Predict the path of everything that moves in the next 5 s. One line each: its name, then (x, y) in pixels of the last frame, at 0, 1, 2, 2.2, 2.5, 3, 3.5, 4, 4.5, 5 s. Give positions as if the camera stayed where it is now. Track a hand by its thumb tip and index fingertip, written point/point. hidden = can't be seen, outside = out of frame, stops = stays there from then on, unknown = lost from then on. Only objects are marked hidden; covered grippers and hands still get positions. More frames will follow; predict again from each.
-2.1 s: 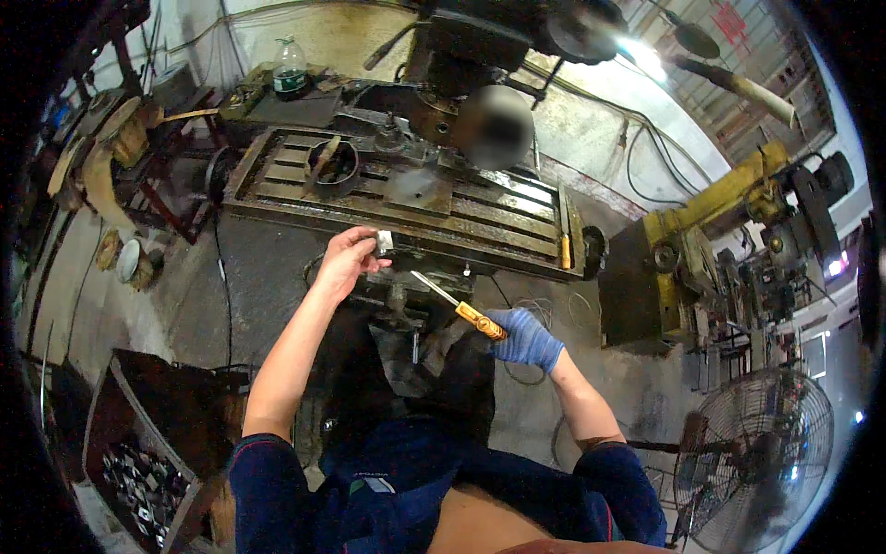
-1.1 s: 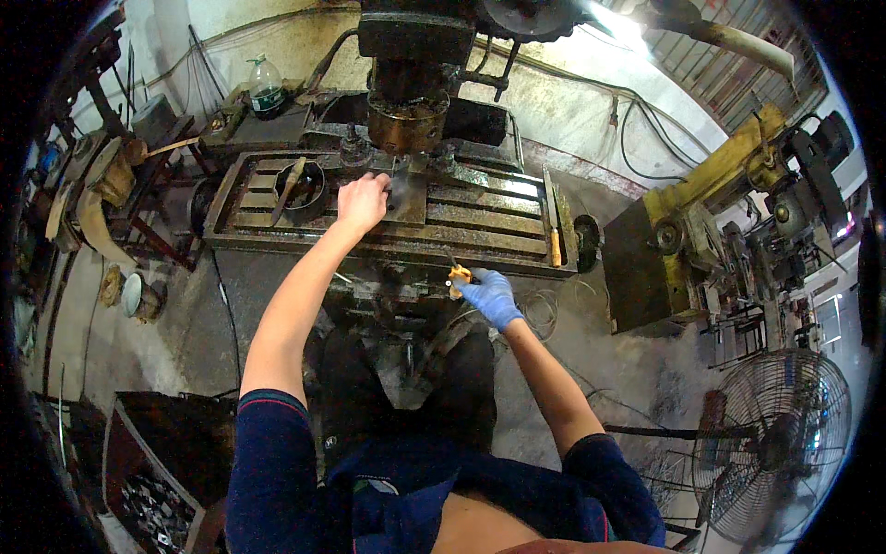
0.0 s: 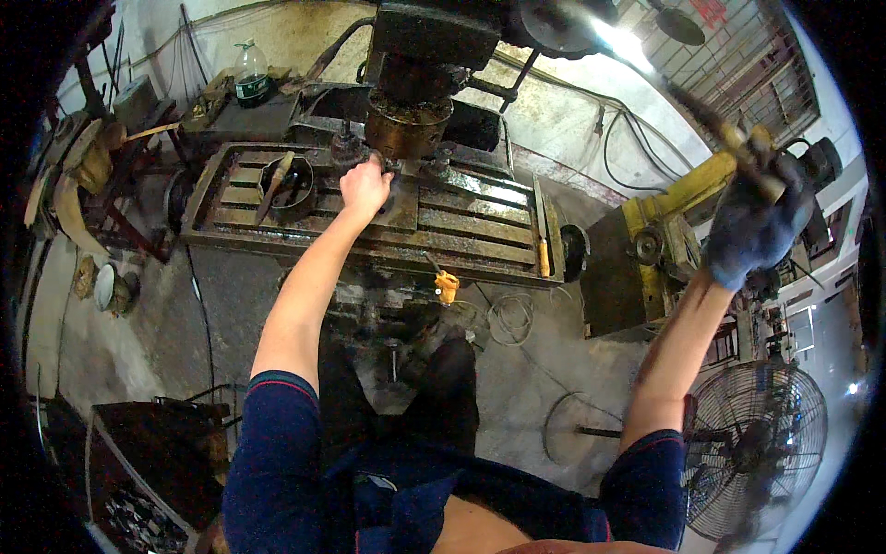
orange air blow gun: (446, 284) (446, 284) (446, 284) (446, 284) (446, 284) (446, 284) (446, 284) (446, 284) (443, 279) (444, 260)
small square metal block: hidden hidden hidden hidden hidden hidden hidden hidden (341, 285) (310, 308)
long machine feed lever: (738, 147) (665, 186) (633, 188) (628, 177) (644, 186) (665, 185) (708, 167) (771, 107) stops
left hand: (382, 175)/(368, 169) (366, 191)/(349, 189) (95, 478)/(88, 471) (117, 499)/(112, 495) (141, 496)/(130, 490) (143, 493)/(131, 486) (88, 467)/(79, 462) (171, 230)/(163, 217) (333, 277)/(331, 278) (304, 294)/(306, 295)
right hand: (793, 191)/(777, 150) (716, 246)/(682, 230) (652, 220)/(642, 207) (653, 219)/(642, 207) (666, 216)/(659, 196) (696, 232)/(676, 213) (738, 191)/(726, 175) (740, 166)/(746, 141) (429, 292)/(432, 286) (443, 280)/(463, 272)

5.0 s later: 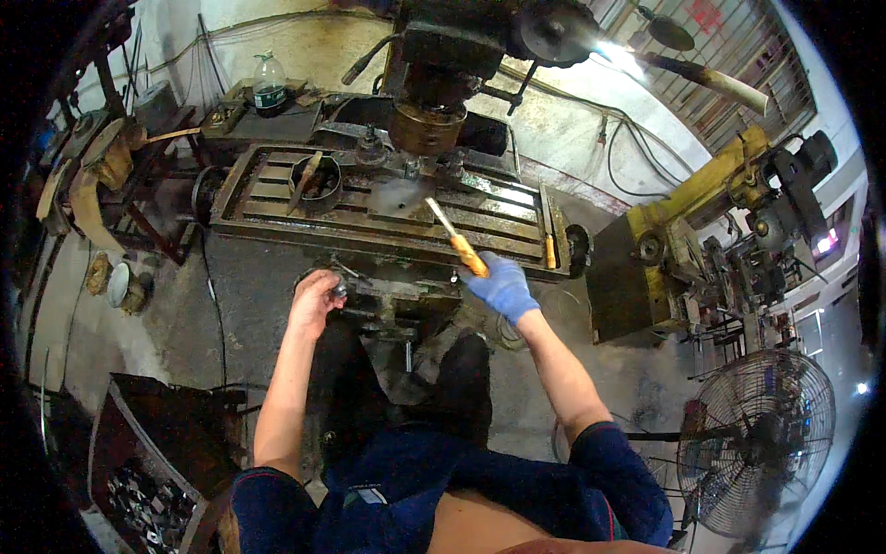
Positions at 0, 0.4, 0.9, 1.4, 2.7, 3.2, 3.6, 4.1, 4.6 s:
orange air blow gun: (465, 251) (442, 208) (453, 191) (450, 200) (449, 291) (466, 230) (475, 232) (463, 272) (469, 272)
small square metal block: (339, 289) (332, 289) (365, 281) (375, 286) (372, 275) (399, 221) (401, 191) (407, 180) (416, 168)
left hand: (335, 276)/(336, 278) (329, 276)/(330, 278) (360, 273)/(361, 273) (363, 278)/(365, 275) (364, 270)/(366, 269) (400, 221)/(399, 220) (398, 199)/(400, 189) (405, 188)/(407, 180) (405, 181)/(409, 172)
right hand: (464, 270)/(482, 265) (441, 223)/(463, 229) (450, 214)/(472, 218) (450, 208)/(470, 215) (453, 311)/(472, 310) (461, 253)/(483, 256) (461, 256)/(467, 252) (473, 291)/(484, 286) (562, 264)/(561, 265)

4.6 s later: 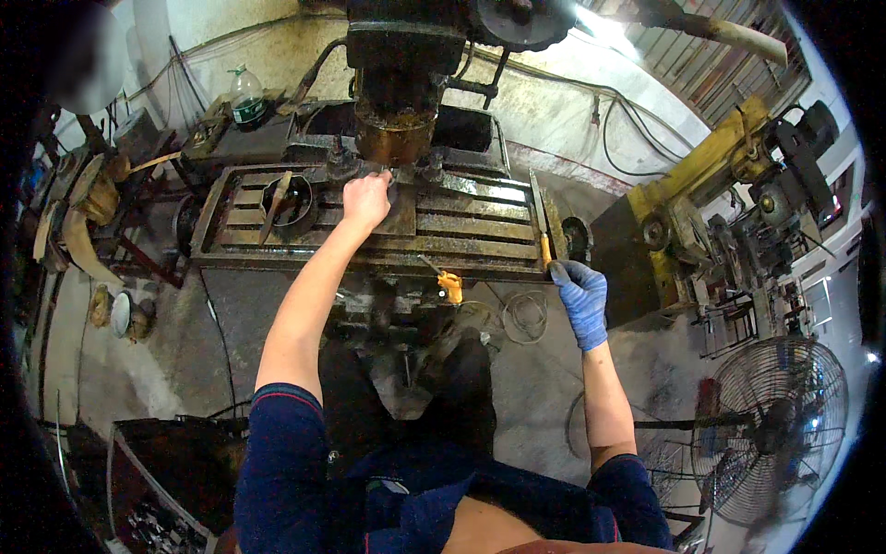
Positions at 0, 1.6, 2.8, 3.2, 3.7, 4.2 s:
long machine feed lever: (742, 37) (716, 117) (650, 152) (650, 157) (645, 164) (653, 170)
left hand: (380, 191)/(383, 181) (394, 189)/(378, 184) (386, 186)/(371, 186) (387, 185)/(373, 184) (310, 214)/(305, 192) (264, 225)/(261, 204)
right hand: (554, 270)/(554, 269) (779, 160)/(772, 138) (704, 212)/(682, 175) (698, 215)/(678, 185) (691, 227)/(663, 212) (693, 222)/(665, 202)

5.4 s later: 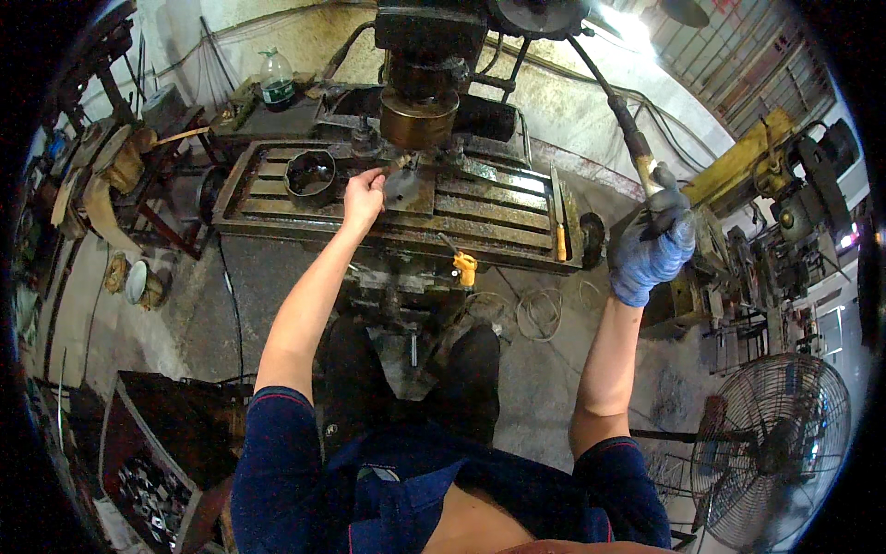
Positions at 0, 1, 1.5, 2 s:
long machine feed lever: (641, 155) (642, 156) (671, 143) (724, 61)
wooden-handled oil brush: (392, 168) (349, 179) (310, 163) (315, 163)
left hand: (383, 176)/(385, 172) (342, 190)/(344, 181) (309, 182)/(303, 170) (316, 183)/(310, 174)
right hand: (689, 219)/(658, 221) (674, 209)/(652, 197) (714, 186)/(691, 162) (762, 87)/(768, 79)

